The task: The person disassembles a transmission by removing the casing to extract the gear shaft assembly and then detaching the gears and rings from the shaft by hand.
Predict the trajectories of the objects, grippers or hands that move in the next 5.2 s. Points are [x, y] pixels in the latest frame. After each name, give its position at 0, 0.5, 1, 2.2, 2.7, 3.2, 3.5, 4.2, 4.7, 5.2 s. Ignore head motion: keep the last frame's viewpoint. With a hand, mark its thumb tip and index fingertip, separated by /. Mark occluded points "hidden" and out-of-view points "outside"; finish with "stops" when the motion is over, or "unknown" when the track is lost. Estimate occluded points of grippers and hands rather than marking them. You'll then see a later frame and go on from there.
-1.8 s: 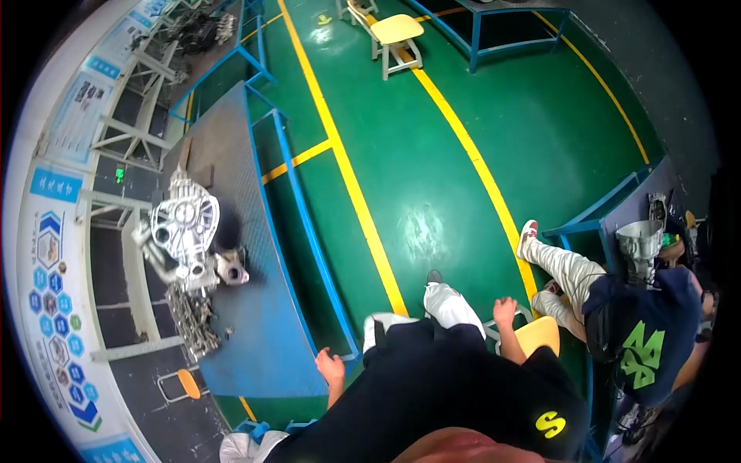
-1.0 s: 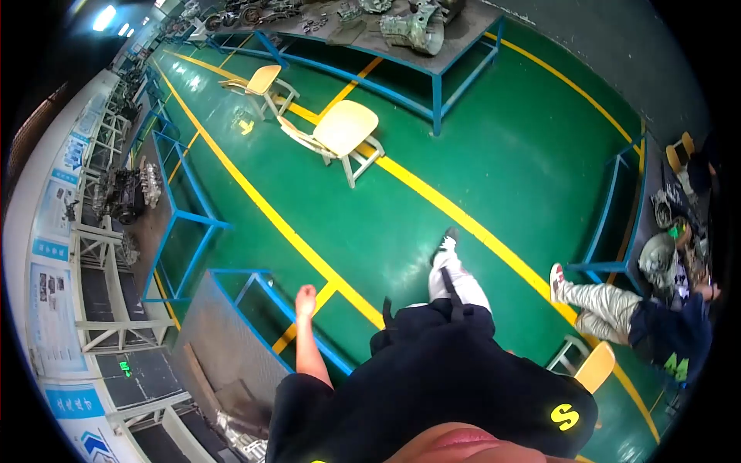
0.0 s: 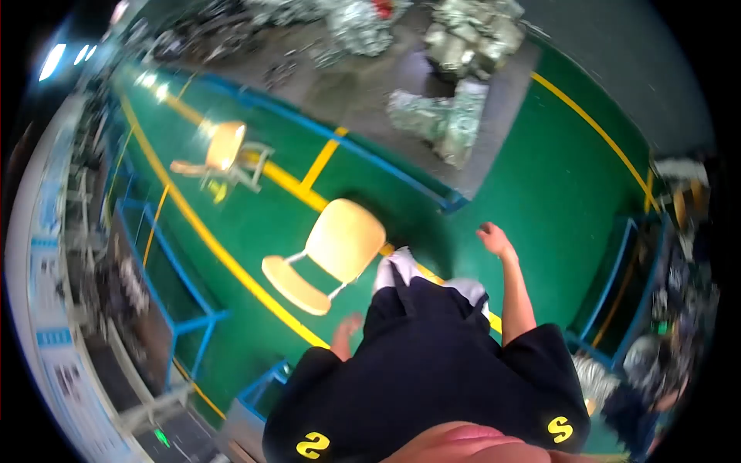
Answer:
green-silver upper transmission casing half with shift forks: [440, 119] [440, 119] [440, 119] [432, 127] [433, 127] [456, 139] [461, 121] stops
silver lower transmission casing half: hidden hidden hidden [442, 158] [435, 144] [455, 152] [447, 140] [439, 139] stops
left hand: [361, 315]/[359, 314] [363, 135]/[360, 128] [367, 109]/[365, 106] [385, 110]/[385, 107] [392, 103]/[391, 105] [391, 100]/[387, 100] [396, 99]/[392, 100] [394, 100]/[389, 103] [398, 94]/[393, 96] [399, 93]/[395, 95]
right hand: [479, 230]/[482, 225] [482, 140]/[485, 144] [485, 146]/[480, 160] [497, 159]/[499, 160] [500, 151]/[515, 159] [505, 146]/[502, 148] [506, 143]/[505, 146] [485, 133]/[490, 140] [482, 138]/[488, 145] [481, 139]/[487, 147]

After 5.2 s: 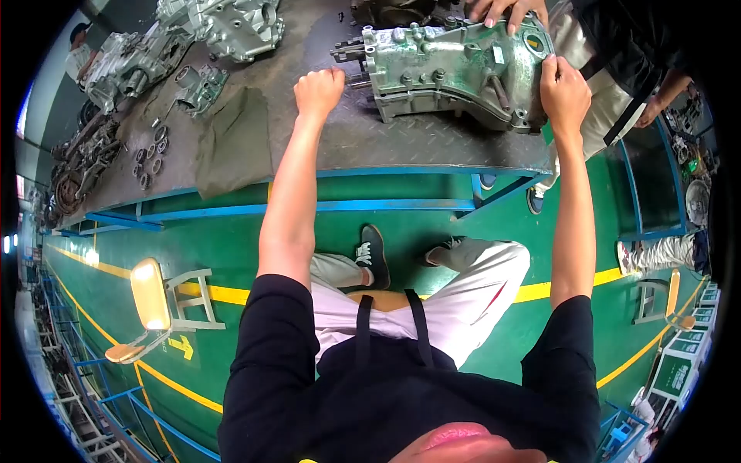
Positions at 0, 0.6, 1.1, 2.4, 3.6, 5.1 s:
left hand: [337, 69]/[328, 80] [333, 74]/[329, 82] [328, 105]/[321, 88] [238, 177]/[223, 160] [331, 109]/[320, 79] [257, 64]/[247, 55]
right hand: [550, 56]/[553, 70] [552, 55]/[552, 63] [552, 54]/[554, 65] [554, 55]/[556, 53] [551, 53]/[555, 70] [606, 119]/[594, 112]

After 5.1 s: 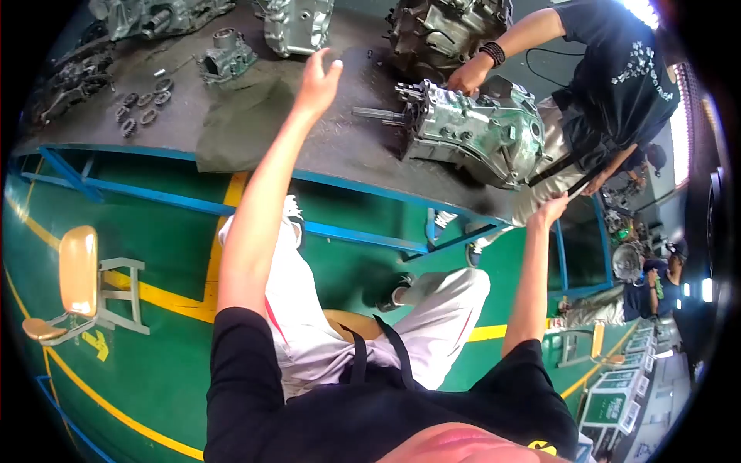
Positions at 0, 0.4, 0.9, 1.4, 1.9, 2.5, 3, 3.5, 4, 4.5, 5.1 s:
green-silver upper transmission casing half with shift forks: [480, 127] [480, 127] [478, 126] [479, 127] [477, 125] [478, 128] [472, 129] [475, 123] [477, 120] [474, 108] [385, 68]
left hand: [341, 63]/[327, 49] [359, 75]/[350, 60] [415, 86]/[409, 82] [413, 90]/[408, 87] [410, 91]/[407, 86] [407, 87]/[407, 84] [405, 82]/[399, 86] [401, 78]/[393, 91] [404, 59]/[401, 71] [358, 54]/[364, 62] [268, 64]/[276, 66]
right hand: [567, 190]/[557, 185] [550, 155]/[535, 155] [548, 149]/[533, 153] [550, 149]/[535, 149] [551, 151]/[537, 152] [548, 153]/[538, 152] [547, 152]/[536, 151] [543, 143]/[535, 145] [545, 145]/[535, 148] [567, 84]/[562, 84] [466, 47]/[455, 59]

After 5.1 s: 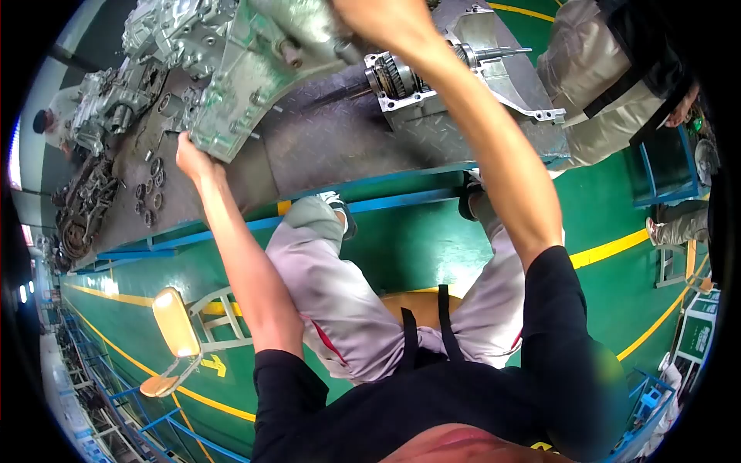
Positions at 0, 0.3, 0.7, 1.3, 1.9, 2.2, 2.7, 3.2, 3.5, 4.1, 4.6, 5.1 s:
green-silver upper transmission casing half with shift forks: [269, 64] [265, 90] [259, 80] [253, 91] [247, 90] [243, 92] [230, 88] stops
steel gear shaft assembly: [405, 73] [405, 73] [405, 73] [405, 73] [405, 73] [405, 73] [405, 73] [405, 73] [426, 65] stops
left hand: [188, 128]/[199, 121] [173, 160]/[187, 159] [173, 155]/[188, 153] [190, 155]/[202, 160] [194, 156]/[205, 159] [197, 157]/[207, 159] [164, 152]/[157, 150] [319, 83]/[318, 78] [362, 93]/[346, 91] [355, 97]/[339, 91] [338, 105]/[323, 102] [340, 105]/[325, 102]
right hand: outside [305, 17]/[326, 35] [289, 5]/[300, 18] [244, 23]/[268, 27] [228, 12]/[240, 15] [222, 6]/[232, 13] [340, 111]/[355, 101] [522, 52]/[530, 48] [518, 59]/[532, 47] [512, 68]/[524, 42] [510, 67]/[522, 42] [507, 60]/[517, 38]

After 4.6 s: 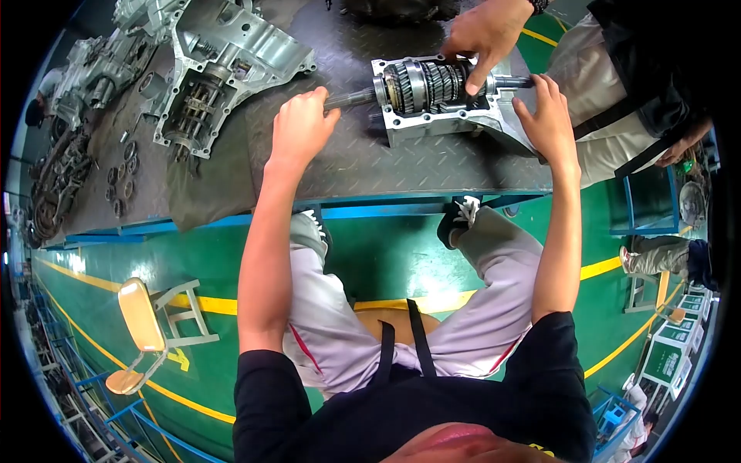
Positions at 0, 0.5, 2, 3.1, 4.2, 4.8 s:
steel gear shaft assembly: [431, 87] [430, 87] [432, 85] [421, 87] [401, 91] [410, 90]
right hand: [520, 99]/[536, 75] [518, 91]/[533, 71] [524, 111]/[537, 125] [523, 110]/[533, 119] [525, 109]/[538, 123] [527, 111]/[540, 123]

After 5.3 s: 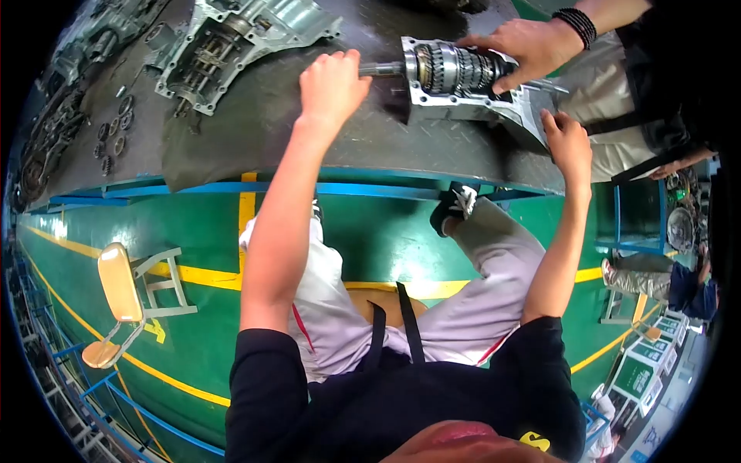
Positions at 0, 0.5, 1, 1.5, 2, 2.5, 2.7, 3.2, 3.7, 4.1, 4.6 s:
left hand: [364, 78]/[349, 65] [373, 75]/[380, 46] [404, 89]/[428, 64] [421, 89]/[428, 67] [423, 78]/[423, 67] [426, 75]/[421, 64] [426, 76]/[421, 64] [390, 64]/[383, 49] [368, 71]/[353, 63] [385, 78]/[355, 67] [316, 50]/[330, 63]
right hand: [544, 111]/[553, 126] [544, 111]/[552, 125] [546, 110]/[553, 123] [546, 111]/[553, 123] [546, 111]/[552, 122] [545, 112]/[550, 120] [546, 111]/[551, 120] [545, 112]/[550, 118] [547, 111]/[554, 116] [528, 100]/[545, 72] [518, 87]/[543, 91]

